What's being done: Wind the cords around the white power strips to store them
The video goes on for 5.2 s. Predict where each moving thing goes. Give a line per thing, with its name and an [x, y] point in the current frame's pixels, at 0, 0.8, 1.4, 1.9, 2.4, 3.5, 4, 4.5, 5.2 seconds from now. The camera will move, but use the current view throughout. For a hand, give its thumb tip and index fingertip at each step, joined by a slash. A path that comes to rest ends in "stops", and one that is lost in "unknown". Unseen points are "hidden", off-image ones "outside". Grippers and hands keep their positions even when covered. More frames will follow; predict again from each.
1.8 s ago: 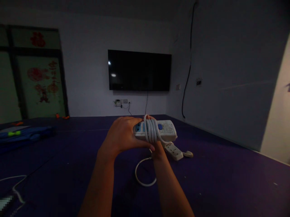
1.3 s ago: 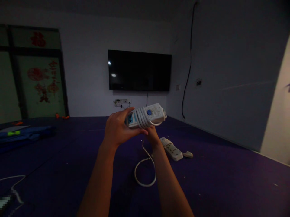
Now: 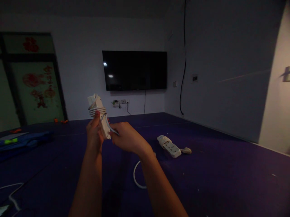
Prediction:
white power strip with blue sockets: [99, 115] [117, 112] [125, 118] [109, 115] [134, 127] [161, 142] [155, 130] [139, 114] [100, 112]
right hand: [111, 135]/[108, 139] [123, 126]/[125, 134] [129, 129]/[129, 134] [127, 144]/[129, 144] [152, 107]/[149, 110] [148, 114]/[149, 121] [151, 119]/[149, 117] [141, 116]/[140, 120] [117, 122]/[118, 131]

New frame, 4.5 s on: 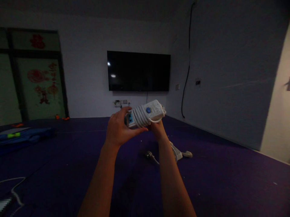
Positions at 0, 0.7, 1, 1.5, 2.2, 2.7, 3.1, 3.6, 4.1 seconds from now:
white power strip with blue sockets: [144, 115] [107, 110] [111, 110] [115, 109] [122, 110] [124, 109] [127, 111] [130, 116] [129, 115]
left hand: [146, 130]/[132, 110] [108, 109]/[109, 113] [114, 110]/[112, 113] [120, 110]/[118, 114] [123, 111]/[124, 111] [128, 113]/[125, 114] [133, 116]/[125, 114] [127, 118]/[129, 119] [127, 115]/[129, 117]
right hand: [146, 117]/[145, 121] [122, 121]/[123, 130] [125, 117]/[125, 127] [120, 121]/[120, 127] [126, 119]/[127, 123] [127, 118]/[130, 121] [131, 119]/[132, 122] stops

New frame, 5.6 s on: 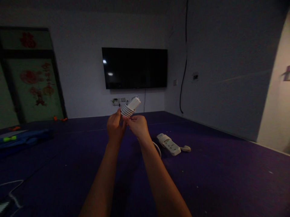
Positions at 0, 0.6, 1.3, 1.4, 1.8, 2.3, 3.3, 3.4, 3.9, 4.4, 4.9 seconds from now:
white power strip with blue sockets: [129, 109] [129, 109] [124, 111] [125, 111] [122, 109] [124, 110] [114, 108] [115, 107] [125, 106] [128, 108] [125, 109]
left hand: [127, 117]/[123, 108] [124, 117]/[126, 109] [123, 113]/[125, 115] [124, 112]/[126, 116] [122, 110]/[123, 116] [119, 109]/[122, 118] [115, 113]/[115, 117] [116, 114]/[115, 115] [124, 118]/[115, 110] [114, 110]/[126, 114] [117, 112]/[123, 122]
right hand: [123, 117]/[125, 124] [127, 113]/[128, 120] [128, 114]/[128, 119] [129, 113]/[129, 119] [128, 111]/[127, 120] [129, 114]/[132, 125] [121, 116]/[124, 124] [117, 116]/[123, 125] [117, 114]/[123, 123] [122, 113]/[125, 117] [120, 117]/[122, 120]

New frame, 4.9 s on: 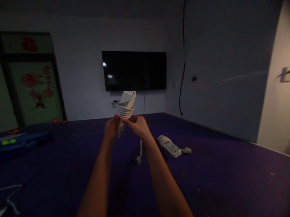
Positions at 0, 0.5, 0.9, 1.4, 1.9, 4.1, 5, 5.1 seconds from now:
white power strip with blue sockets: [125, 112] [120, 110] [117, 110] [116, 109] [128, 107] [121, 108] [129, 109] [130, 109]
left hand: [117, 115]/[123, 124] [117, 115]/[118, 124] [116, 117]/[114, 123] [115, 118]/[113, 117] unknown
right hand: [121, 119]/[122, 122] [122, 126]/[126, 128] [120, 126]/[119, 129] [116, 120]/[117, 126] [126, 113]/[128, 124] [126, 115]/[120, 116] [121, 117]/[123, 122] [122, 117]/[125, 122]

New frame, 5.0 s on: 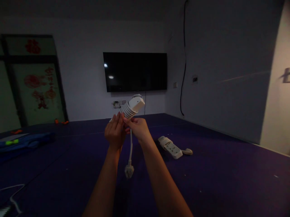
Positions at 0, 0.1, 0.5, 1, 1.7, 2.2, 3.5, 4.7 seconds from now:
white power strip with blue sockets: [130, 110] [130, 110] [131, 111] [127, 110] [123, 109] [123, 108] [117, 109] [120, 109]
left hand: [125, 123]/[123, 114] [126, 122]/[122, 112] [125, 120]/[121, 107] [126, 120]/[119, 105] [125, 119]/[116, 112] [125, 119]/[115, 112] [117, 117]/[108, 111] [120, 120]/[112, 117]
right hand: [122, 117]/[124, 123] [123, 118]/[125, 123] [128, 114]/[128, 122] [123, 115]/[126, 122] [129, 117]/[127, 122] [130, 118]/[126, 121] [123, 127]/[116, 124] [119, 119]/[119, 123]

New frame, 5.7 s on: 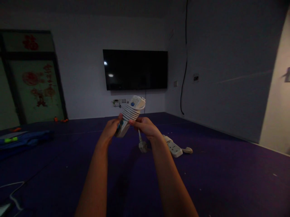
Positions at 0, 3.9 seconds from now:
white power strip with blue sockets: [131, 114] [157, 149]
left hand: [123, 113]/[126, 124] [159, 148]/[155, 156]

